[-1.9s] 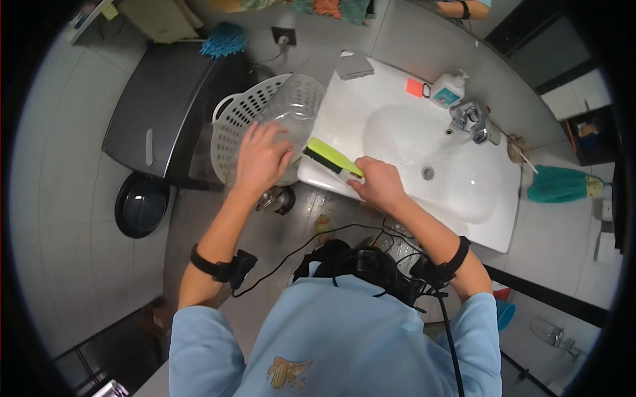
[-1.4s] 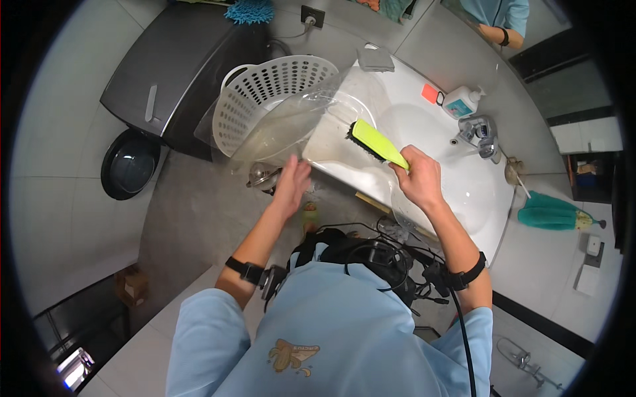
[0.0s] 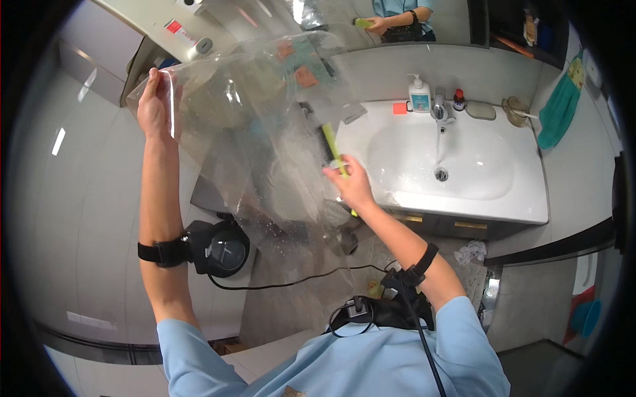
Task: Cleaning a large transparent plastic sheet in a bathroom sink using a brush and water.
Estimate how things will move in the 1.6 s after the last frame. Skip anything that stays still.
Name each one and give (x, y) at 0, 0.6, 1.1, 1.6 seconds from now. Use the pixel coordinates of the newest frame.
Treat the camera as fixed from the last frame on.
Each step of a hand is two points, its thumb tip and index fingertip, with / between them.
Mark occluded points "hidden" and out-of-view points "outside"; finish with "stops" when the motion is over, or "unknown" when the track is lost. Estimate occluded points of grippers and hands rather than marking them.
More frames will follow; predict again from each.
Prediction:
large transparent plastic sheet: (263, 164) (242, 181) (243, 196) (237, 197)
lime green scrub brush: (336, 157) (366, 126) (309, 100) (289, 79)
left hand: (150, 74)/(163, 70) (124, 127)/(134, 116) (146, 173)/(153, 175) (152, 181)/(159, 183)
right hand: (321, 174)/(333, 158) (345, 133)/(362, 125) (289, 95)/(294, 96) (269, 81)/(274, 83)

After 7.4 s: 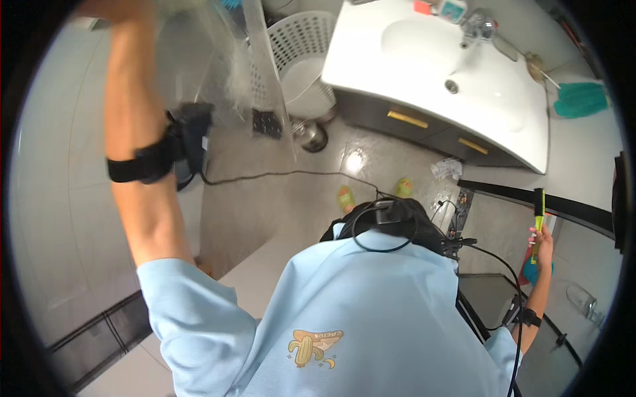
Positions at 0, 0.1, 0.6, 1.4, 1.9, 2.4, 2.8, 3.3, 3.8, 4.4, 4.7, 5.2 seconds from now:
large transparent plastic sheet: hidden hidden (415, 54) (377, 101) (350, 120) (358, 120) (354, 105) (390, 79) (401, 105) (384, 121) (392, 108) (411, 104)
lime green scrub brush: (539, 223) (534, 225) (527, 233) (465, 93) (459, 90) (449, 66) (420, 26) (498, 18) (508, 55) (487, 103) (504, 104) (501, 119)
right hand: (537, 230)/(537, 219) (535, 231)/(535, 221) (526, 241)/(526, 231) (456, 99)/(462, 107) (446, 101)/(450, 100) (439, 82)/(442, 78) (414, 49)/(418, 41) (484, 18)/(481, 13) (508, 70)/(508, 70) (477, 116)/(478, 113) (493, 114)/(493, 112) (492, 128)/(492, 124)

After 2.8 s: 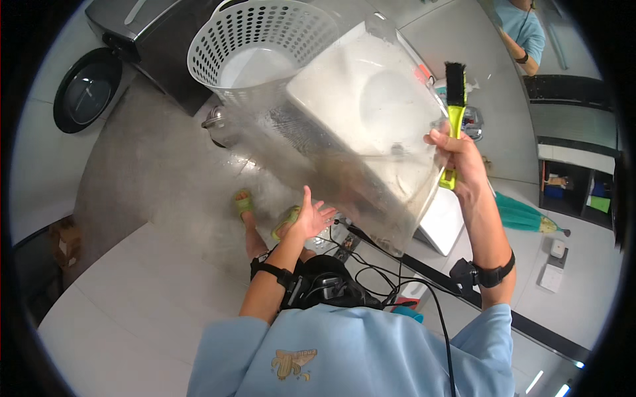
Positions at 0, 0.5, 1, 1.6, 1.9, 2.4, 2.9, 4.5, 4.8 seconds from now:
large transparent plastic sheet: (333, 144) (383, 147) (351, 155) (311, 161) (321, 154) (339, 151) (344, 151) (344, 130) (309, 107)
lime green scrub brush: (454, 121) (525, 171) (494, 182) (436, 192) (446, 196) (432, 203) (432, 196) (430, 249) (400, 272)
left hand: (306, 186)/(323, 204) (320, 179)/(324, 174) (321, 187)/(331, 188) (243, 213)/(246, 198) (293, 201)/(302, 188) (286, 167)/(285, 161) (283, 170)/(273, 163) (202, 114)/(205, 115) (147, 41)/(151, 38)
right hand: (433, 135)/(439, 129) (515, 162)/(515, 157) (486, 192)/(486, 192) (422, 200)/(423, 197) (432, 201)/(433, 198) (421, 208)/(422, 204) (424, 195)/(424, 196) (419, 260)/(430, 253) (385, 289)/(399, 282)

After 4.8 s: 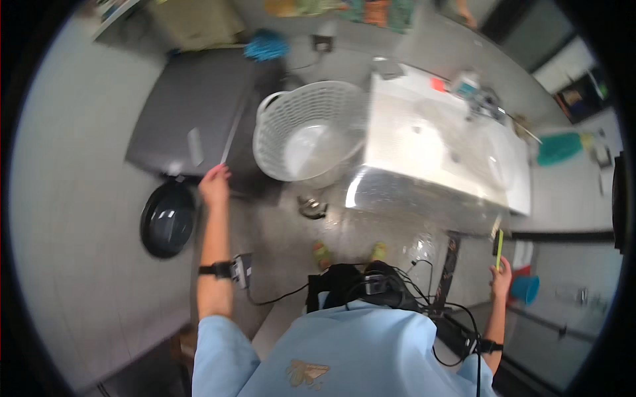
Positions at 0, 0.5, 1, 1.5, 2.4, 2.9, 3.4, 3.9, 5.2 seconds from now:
large transparent plastic sheet: (383, 164) (421, 172) (426, 178) (422, 179) (410, 187) (419, 175) (431, 175) stops
lime green scrub brush: (499, 253) (489, 270) (489, 217) (469, 164) (472, 186) (474, 179) (505, 238) (503, 325) (518, 173)
small orange soap bar: (438, 84) (438, 84) (438, 84) (438, 84) (438, 84) (438, 84) (438, 84) (440, 89) (463, 181)
left hand: (230, 168)/(231, 164) (321, 181)/(321, 175) (447, 202)/(449, 182) (464, 189)/(454, 173) (449, 174)/(443, 160) (416, 163)/(409, 147) (435, 104)/(424, 91) (439, 98)/(441, 89) (462, 190)/(461, 181)
right hand: (493, 271)/(502, 261) (484, 285)/(490, 276) (490, 230)/(494, 223) (474, 180)/(473, 172) (483, 196)/(481, 187) (480, 192)/(480, 182) (508, 248)/(508, 243) (498, 330)/(496, 329) (509, 180)/(513, 187)

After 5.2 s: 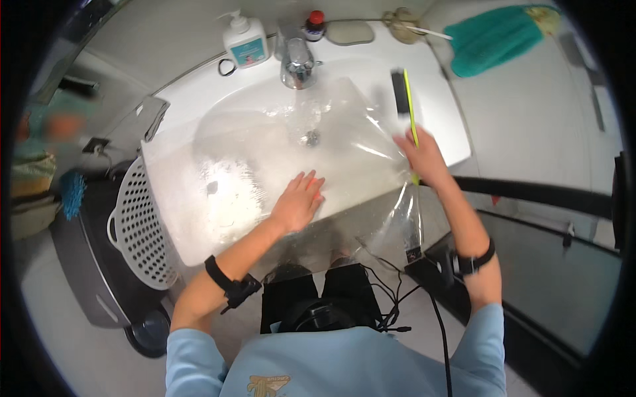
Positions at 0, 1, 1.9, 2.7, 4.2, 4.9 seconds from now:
large transparent plastic sheet: (283, 184) (279, 200) (278, 200) (274, 199) (281, 190) (281, 190)
lime green scrub brush: (410, 119) (333, 46) (344, 38) (367, 52) (436, 190) (433, 192)
small orange soap bar: (312, 192) (204, 142) (182, 149) (194, 145) (369, 164) (360, 134)
left hand: (320, 199)/(320, 179) (213, 150)/(207, 132) (191, 147)/(183, 135) (204, 148)/(194, 136) (370, 171)/(369, 155) (363, 137)/(352, 118)
right hand: (396, 142)/(410, 148) (319, 70)/(323, 67) (321, 77)/(321, 66) (346, 73)/(349, 72) (436, 197)/(431, 212) (431, 200)/(427, 212)

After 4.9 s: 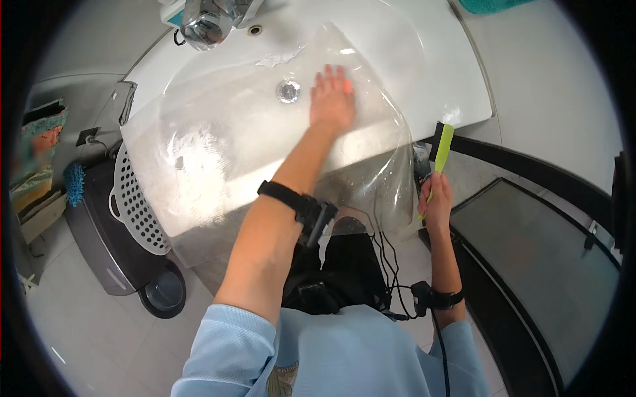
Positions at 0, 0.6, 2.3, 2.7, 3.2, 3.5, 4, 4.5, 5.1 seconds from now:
lime green scrub brush: (439, 162) (435, 153) (363, 160) (237, 189) (205, 116) (172, 102) (167, 119) (172, 105) (172, 113)
small orange soap bar: (342, 86) (348, 116) (238, 164) (172, 180) (162, 171) stops
left hand: (350, 90)/(336, 68) (351, 129)/(345, 102) (250, 168)/(250, 154) (179, 182)/(173, 165) (172, 171)/(161, 156) stops
right hand: (436, 172)/(429, 187) (432, 168)/(426, 181) (366, 180)/(362, 182) (253, 193)/(252, 173) (214, 133)/(215, 118) (183, 117)/(184, 103) (181, 128)/(182, 116) (189, 113)/(187, 100) (189, 124)/(196, 122)

